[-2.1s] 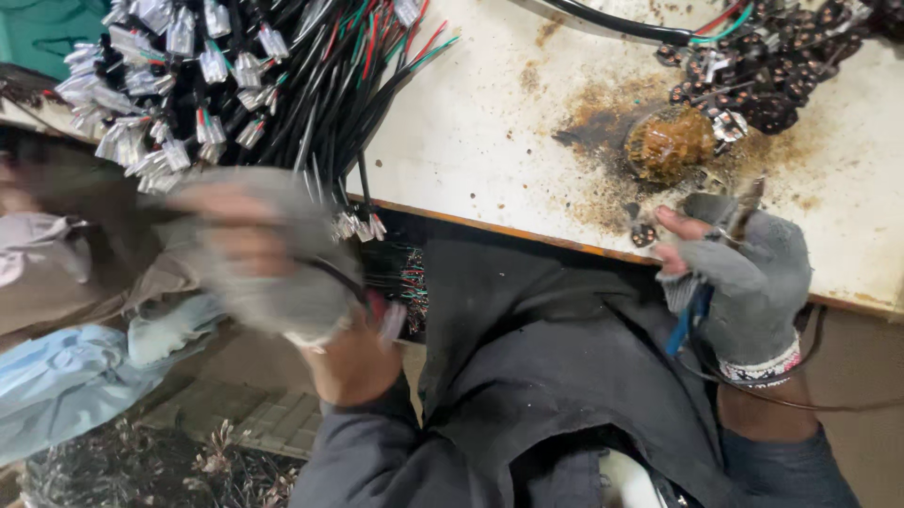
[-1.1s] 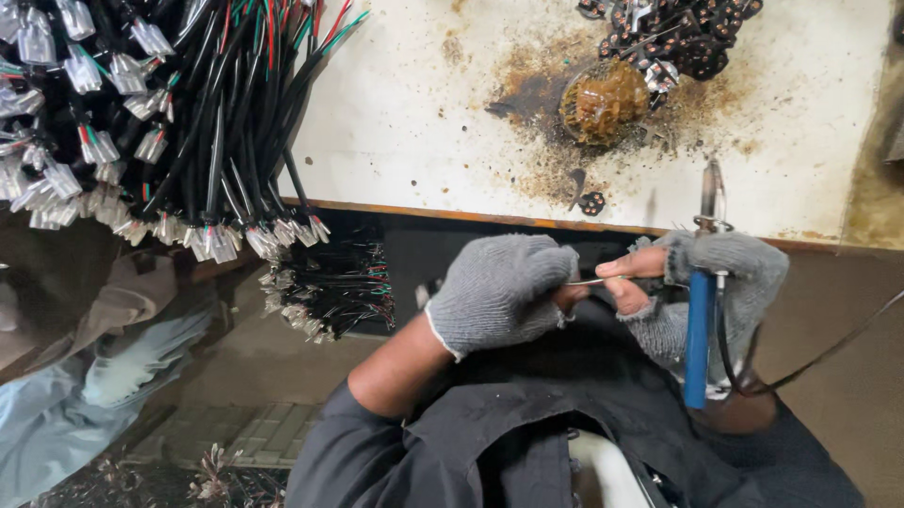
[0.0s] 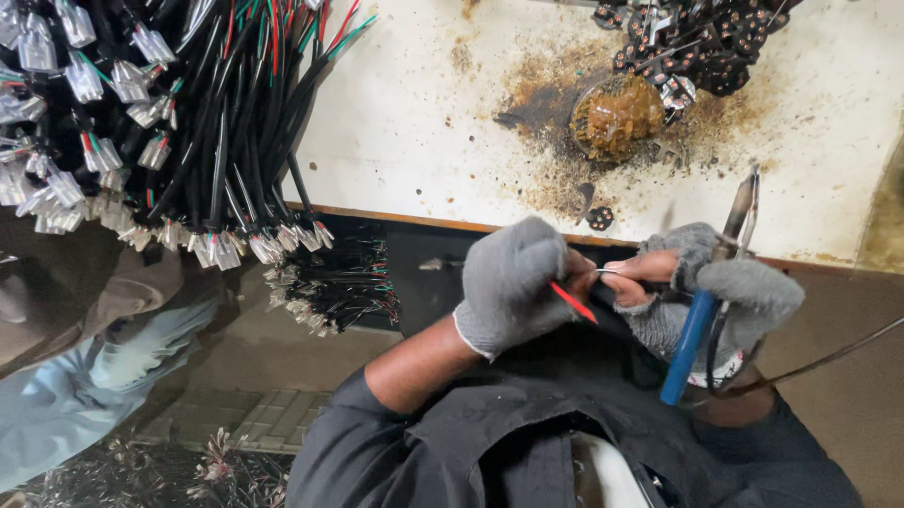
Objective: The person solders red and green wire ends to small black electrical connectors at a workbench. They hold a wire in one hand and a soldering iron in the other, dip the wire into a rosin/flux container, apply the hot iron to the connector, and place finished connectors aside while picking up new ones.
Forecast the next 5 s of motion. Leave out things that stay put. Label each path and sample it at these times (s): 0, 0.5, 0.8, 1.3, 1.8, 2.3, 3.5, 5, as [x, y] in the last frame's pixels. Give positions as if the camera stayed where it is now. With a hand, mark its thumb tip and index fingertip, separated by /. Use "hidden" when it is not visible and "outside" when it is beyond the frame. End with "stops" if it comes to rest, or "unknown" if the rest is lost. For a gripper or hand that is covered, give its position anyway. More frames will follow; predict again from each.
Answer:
blue-handled soldering iron: [710, 286] [696, 234] [687, 235] [667, 240] [693, 268] [671, 319] [668, 314] [703, 254]
black cable with red and green wires: [523, 268] [496, 155] [509, 144] [512, 144] [521, 247] stops
left hand: [593, 278]/[574, 271] [555, 144]/[532, 140] [568, 151]/[551, 138] [574, 140]/[557, 125] [580, 251]/[568, 234] [579, 255]/[567, 228] stops
right hand: [610, 278]/[676, 272] [620, 210]/[635, 214] [606, 228]/[628, 202] [596, 234]/[624, 230] [632, 292]/[649, 246] [629, 302]/[640, 284] [644, 300]/[638, 281] [651, 240]/[668, 220]

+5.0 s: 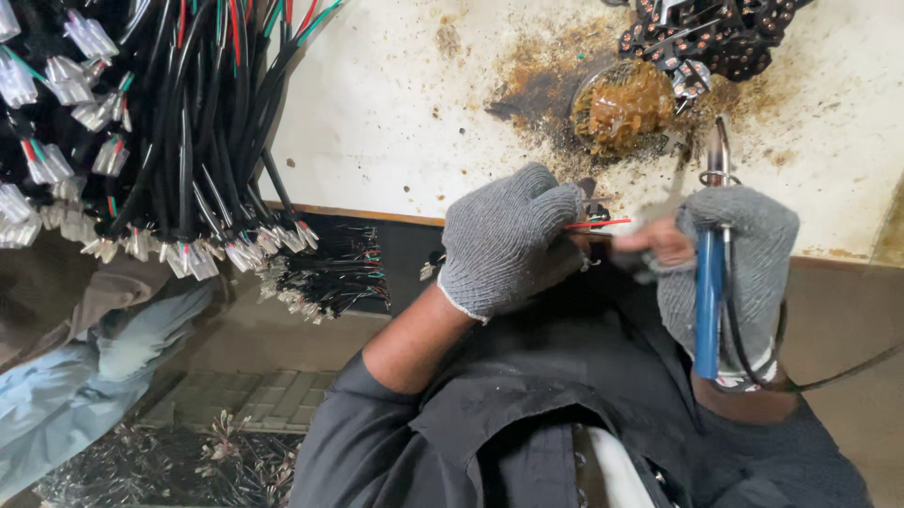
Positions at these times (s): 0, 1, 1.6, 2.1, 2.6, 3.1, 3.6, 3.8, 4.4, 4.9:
blue-handled soldering iron: [710, 251] [708, 248] [707, 249] [704, 251] [705, 298] [754, 237] [749, 243] [731, 252] [655, 249] [663, 241]
black cable with red and green wires: [523, 240] [526, 250] [523, 250] [516, 254] [520, 271] [509, 129] [515, 121] [484, 208] [525, 276] [519, 240]
small round black connector: [596, 214] [603, 207] [607, 223] [602, 222] [575, 207] [528, 24] [531, 29] [496, 102] [605, 255] [584, 215]
left hand: [581, 244]/[568, 221] [572, 256]/[572, 236] [571, 261]/[569, 243] [566, 273]/[568, 248] [585, 271]/[568, 272] [566, 121]/[550, 115] [573, 122]/[548, 113] [560, 177]/[534, 194] [584, 318]/[578, 295] [577, 250]/[562, 222]
right hand: [655, 237]/[673, 212] [600, 257]/[624, 240] [611, 251]/[677, 226] [612, 271]/[696, 220] [605, 283]/[622, 272] [657, 203]/[676, 198] [640, 214]/[655, 194] [635, 223]/[654, 201] [580, 295]/[606, 236] [603, 230]/[609, 209]

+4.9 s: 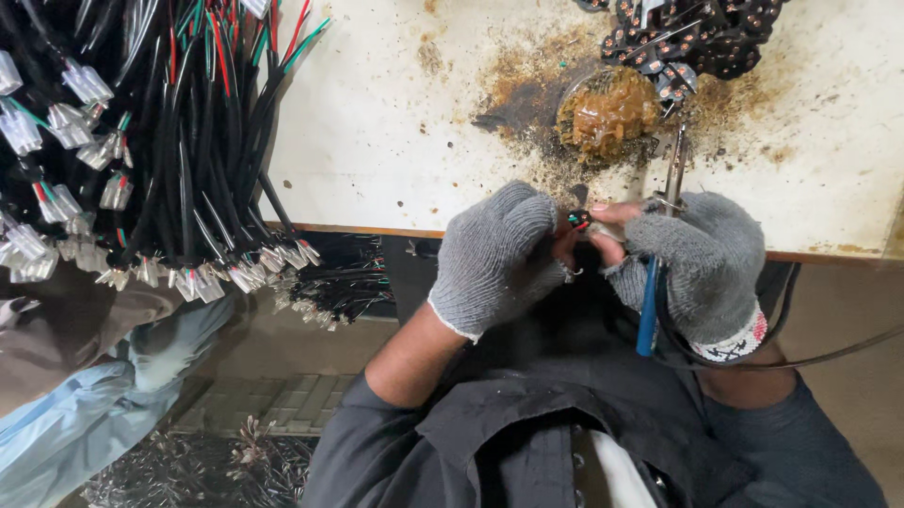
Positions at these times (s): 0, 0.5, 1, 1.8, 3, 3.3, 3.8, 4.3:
blue-handled soldering iron: [661, 243] [658, 245] [656, 305] [651, 306] [696, 247] [668, 233] [663, 242] [759, 240]
black cable with red and green wires: [516, 247] [514, 244] [521, 246] [521, 245] [527, 237] [527, 241] [521, 243] [479, 130]
small round black connector: [579, 220] [578, 218] [583, 218] [586, 220] [592, 211] [593, 217] [587, 216] [633, 26]
left hand: [575, 254]/[557, 228] [571, 240]/[556, 228] [574, 239]/[557, 231] [577, 235]/[561, 226] [578, 237]/[564, 225] [578, 239]/[559, 233] [571, 245]/[561, 221] [503, 156]/[494, 137]
right hand: [600, 233]/[605, 212] [593, 234]/[601, 215] [622, 303]/[627, 280] [618, 292]/[625, 279] [624, 249]/[661, 225] [595, 228]/[652, 204] [593, 220]/[601, 208] [655, 213]/[740, 199]

